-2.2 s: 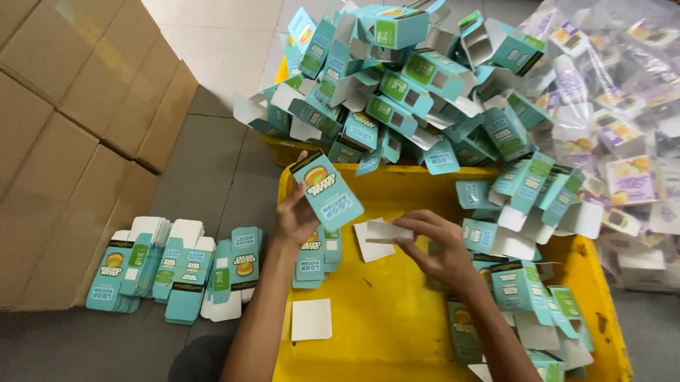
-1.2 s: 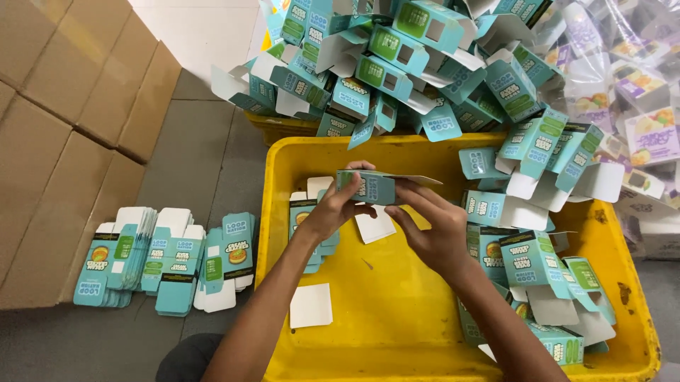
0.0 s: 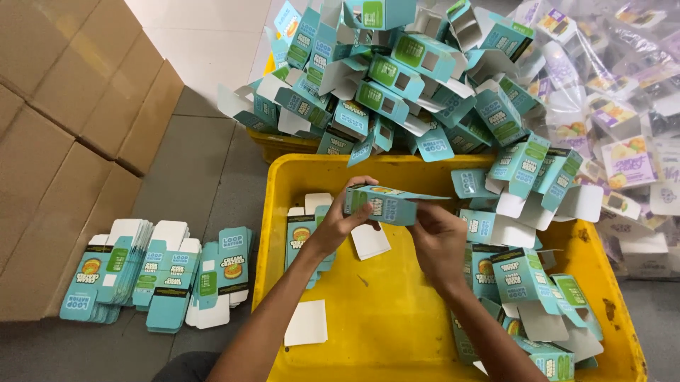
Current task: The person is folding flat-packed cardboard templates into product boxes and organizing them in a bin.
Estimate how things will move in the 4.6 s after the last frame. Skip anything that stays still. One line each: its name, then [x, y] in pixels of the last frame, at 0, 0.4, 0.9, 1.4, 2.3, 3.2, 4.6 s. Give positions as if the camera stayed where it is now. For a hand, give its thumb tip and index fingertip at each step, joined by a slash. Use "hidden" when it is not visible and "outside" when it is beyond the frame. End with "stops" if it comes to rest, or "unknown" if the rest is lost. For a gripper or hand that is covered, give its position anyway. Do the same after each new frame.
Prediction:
teal product box: [382, 205] [396, 206] [390, 203] [442, 162] [467, 39] stops
teal product box: hidden hidden hidden hidden hidden [476, 223] [355, 178]
white cardboard insert: [371, 241] [371, 241] [371, 241] [371, 241] [368, 239] [376, 207] [389, 185]
left hand: [373, 202]/[377, 182] [382, 221]/[377, 177] [375, 221]/[369, 175] [387, 236]/[361, 169] [366, 207]/[363, 209] [452, 250]/[469, 211] [360, 203]/[336, 162]
right hand: [406, 217]/[404, 201] [423, 225]/[413, 218] [424, 231]/[423, 228] [440, 185]/[446, 178] [370, 241]/[382, 230] [436, 206]/[420, 189] [393, 198]/[399, 177]

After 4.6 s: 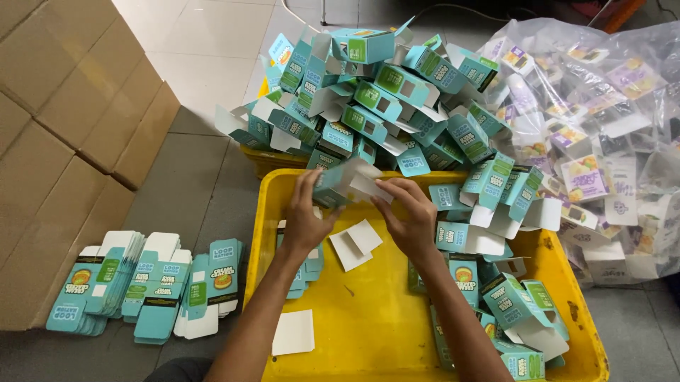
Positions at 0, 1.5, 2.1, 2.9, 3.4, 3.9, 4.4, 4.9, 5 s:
teal product box: [340, 184] [350, 204] [352, 212] [349, 200] [356, 207] [352, 204] [350, 197] [355, 198] [356, 197]
left hand: [344, 206]/[322, 168] [361, 216]/[345, 187] [368, 220]/[360, 198] [359, 208]/[358, 186] [357, 207]/[357, 188] [354, 206]/[353, 185] [341, 211]/[344, 182] [333, 212]/[341, 183] [333, 211]/[341, 183]
right hand: [373, 199]/[378, 179] [369, 209]/[358, 201] [372, 215]/[356, 212] [362, 211]/[360, 215] [361, 219]/[358, 229] [355, 231]/[346, 225] [345, 220]/[358, 200] [346, 227]/[351, 207] [349, 225]/[354, 207]

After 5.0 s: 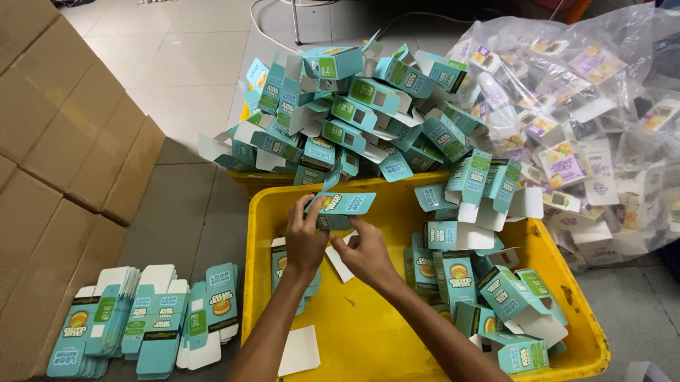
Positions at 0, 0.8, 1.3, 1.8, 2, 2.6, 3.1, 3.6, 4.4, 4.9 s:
teal product box: [342, 210] [461, 130] [491, 147] stops
teal product box: [458, 278] [458, 278] [458, 278] [458, 278] [458, 278] [459, 278] [452, 259] [354, 271] [327, 239] [345, 238]
white cardboard insert: hidden [351, 257] [355, 251] [354, 246] [353, 245] [345, 242] [349, 255] [359, 252] [376, 247] [377, 234]
left hand: [321, 226]/[324, 198] [336, 228]/[322, 201] [338, 230]/[338, 232] [373, 246]/[372, 243] [421, 262]/[410, 243] [447, 278]/[429, 270] [446, 240]/[433, 215] [351, 248]/[330, 231] [316, 222]/[319, 230] [332, 218]/[335, 234]
right hand: [335, 238]/[339, 220] [463, 160]/[493, 148] [357, 270]/[366, 247] [352, 258]/[361, 250] [354, 260]/[362, 245] [353, 257]/[352, 239] [348, 254]/[343, 238] [351, 250]/[346, 230] [376, 270]/[373, 236] [379, 241]/[377, 230]

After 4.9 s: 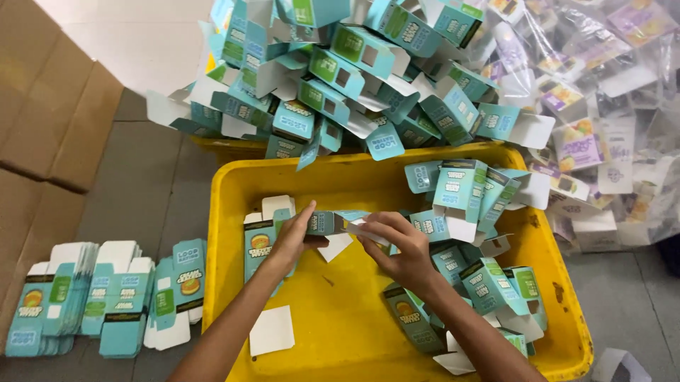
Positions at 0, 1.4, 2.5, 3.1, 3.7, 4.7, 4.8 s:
teal product box: [327, 223] [350, 218] [366, 233] [341, 252] [345, 253] [347, 253] [338, 238]
left hand: [313, 200]/[318, 215] [326, 224]/[326, 224] [349, 249]/[342, 210] [332, 263]/[345, 226] [337, 262]/[350, 226] [335, 262]/[342, 230] [339, 255]/[337, 216]
right hand: [363, 236]/[360, 225] [371, 235]/[371, 217] [383, 236]/[374, 239] [356, 262]/[347, 261] [359, 268]/[349, 264] [346, 275]/[345, 260] [346, 261]/[342, 243]

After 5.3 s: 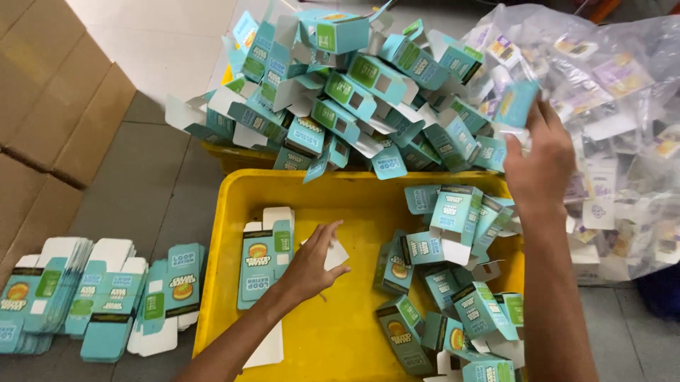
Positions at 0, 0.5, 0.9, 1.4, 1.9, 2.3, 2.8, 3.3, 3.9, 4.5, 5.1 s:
teal product box: [404, 334] [404, 334] [401, 324] [340, 234] [314, 208] [325, 196] [331, 198] [303, 188] [315, 201] [324, 225] [325, 226]
white cardboard insert: [334, 254] [334, 254] [334, 254] [334, 254] [334, 254] [326, 247] [327, 255] [347, 238] [349, 238] hidden hidden
left hand: [346, 270]/[340, 225] [319, 282]/[321, 261] [328, 291]/[326, 268] [352, 246]/[335, 220] [286, 220]/[303, 190] [300, 229]/[303, 184] [326, 248]/[315, 199] [321, 236]/[297, 185] [323, 227]/[299, 182] [333, 240]/[315, 205] [337, 237]/[311, 206]
right hand: [519, 141]/[525, 108] [418, 276]/[424, 261] [396, 308]/[411, 295] [359, 256]/[361, 234] [332, 266]/[344, 231] [326, 265]/[343, 233] [330, 249]/[342, 240] [362, 221]/[354, 212] [366, 244]/[378, 209] [349, 253]/[366, 226] [351, 254]/[360, 222]

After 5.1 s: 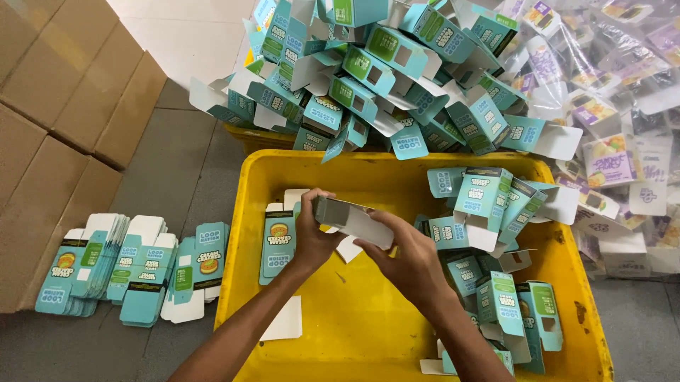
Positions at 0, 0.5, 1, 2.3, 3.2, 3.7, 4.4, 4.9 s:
teal product box: [338, 214] [339, 218] [346, 222] [352, 229] [350, 223] [357, 229] [365, 226] [366, 220]
white cardboard insert: [369, 228] [397, 226] [450, 221] hidden hidden hidden hidden hidden
left hand: [352, 226]/[326, 194] [351, 227]/[329, 198] [363, 236]/[335, 202] [363, 240]/[343, 211] [368, 234]/[334, 205] [358, 235]/[344, 207] [367, 238]/[344, 203] [357, 230]/[347, 192]
right hand: [365, 243]/[373, 211] [357, 254]/[356, 213] [361, 242]/[357, 223] [368, 247]/[362, 249] [366, 243]/[365, 228] [373, 248]/[358, 248] [345, 248]/[350, 233] [362, 229]/[371, 218]

